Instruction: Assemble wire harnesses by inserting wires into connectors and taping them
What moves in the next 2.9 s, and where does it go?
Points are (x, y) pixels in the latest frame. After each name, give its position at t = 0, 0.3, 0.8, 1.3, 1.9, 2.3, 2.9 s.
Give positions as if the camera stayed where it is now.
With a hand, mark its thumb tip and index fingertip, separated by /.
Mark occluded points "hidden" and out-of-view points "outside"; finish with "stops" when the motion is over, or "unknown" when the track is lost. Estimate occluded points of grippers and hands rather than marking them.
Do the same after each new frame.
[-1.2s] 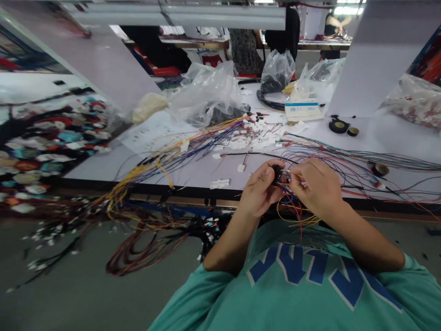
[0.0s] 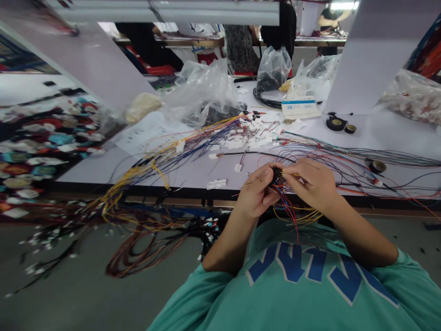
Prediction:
multicolored wire harness with black connector: (284, 193) (278, 191) (273, 178) (263, 164) (268, 149) (231, 86) (200, 120)
yellow wire: (288, 218) (297, 211) (296, 208) (283, 208) (279, 199) (248, 105) (209, 94)
left hand: (275, 171)/(283, 171) (271, 164)/(281, 167) (264, 148)/(274, 153) (256, 120)/(266, 133) (260, 90)/(261, 98) outside outside
right hand: (286, 174)/(282, 181) (287, 172)/(283, 177) (288, 167)/(281, 170) (270, 148)/(270, 144) (244, 123)/(255, 123) (249, 140)/(258, 141) (276, 157)/(277, 158)

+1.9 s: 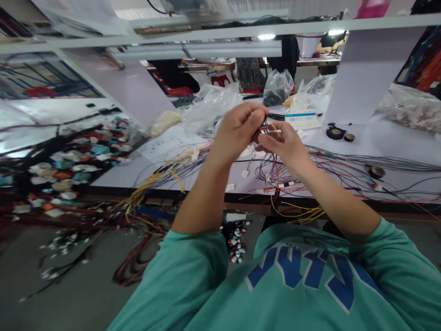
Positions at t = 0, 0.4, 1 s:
multicolored wire harness with black connector: (271, 154) (242, 105) (217, 132)
yellow wire: (281, 198) (255, 119) (225, 112)
left hand: (265, 107)/(266, 113) outside/(192, 33) (82, 34)/(145, 51)
right hand: (252, 133)/(261, 133) (256, 148)/(263, 149) (279, 162)/(280, 164)

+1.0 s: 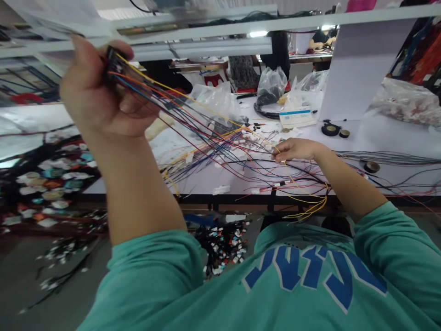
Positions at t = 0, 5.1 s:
multicolored wire harness with black connector: (207, 133) (282, 180)
right hand: (273, 161)/(275, 163) outside

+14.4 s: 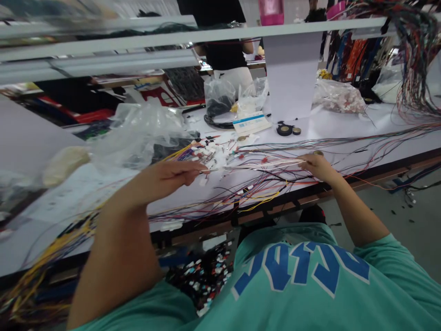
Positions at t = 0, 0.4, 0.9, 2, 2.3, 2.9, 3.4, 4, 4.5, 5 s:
white wire: (256, 165) (266, 160) (274, 151) (287, 149) (290, 152) (277, 149) (276, 150) (283, 153) (274, 155) (292, 165)
left hand: (197, 172)/(209, 173) (209, 166)/(213, 171) (232, 164)/(234, 169) (253, 156)/(254, 161) (248, 158)/(251, 157) (239, 143)/(239, 142) (235, 142)/(234, 141) (227, 150)/(228, 148) (230, 142)/(232, 141) (221, 158)/(224, 161)
right hand: (298, 164)/(293, 165) (308, 155)/(311, 163) (319, 148)/(316, 156) (334, 128)/(333, 135) (353, 122)/(348, 133) (319, 156)/(315, 157) (318, 163)/(316, 164) (339, 160)/(342, 154) (328, 173)/(320, 167) (379, 143)/(379, 148)

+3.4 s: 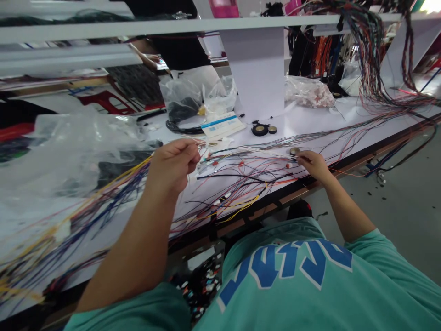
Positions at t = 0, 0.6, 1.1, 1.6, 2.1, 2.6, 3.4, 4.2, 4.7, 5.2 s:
white wire: (249, 152) (257, 154) (248, 158) (269, 165) (281, 167) (244, 175) (252, 166) (263, 170) stops
left hand: (199, 149)/(198, 148) (193, 158)/(195, 156) (193, 150)/(195, 148) (189, 168)/(192, 170) (186, 173)/(191, 171) (174, 165)/(171, 166) (190, 176)/(195, 179) unknown
right hand: (295, 159)/(294, 160) (314, 154)/(316, 148) (305, 168)/(298, 164) (348, 134)/(348, 139) (380, 145)/(363, 160) (290, 169)/(288, 164) (302, 142)/(301, 148) (304, 139)/(291, 144) (278, 166)/(275, 160) (278, 175)/(274, 173)

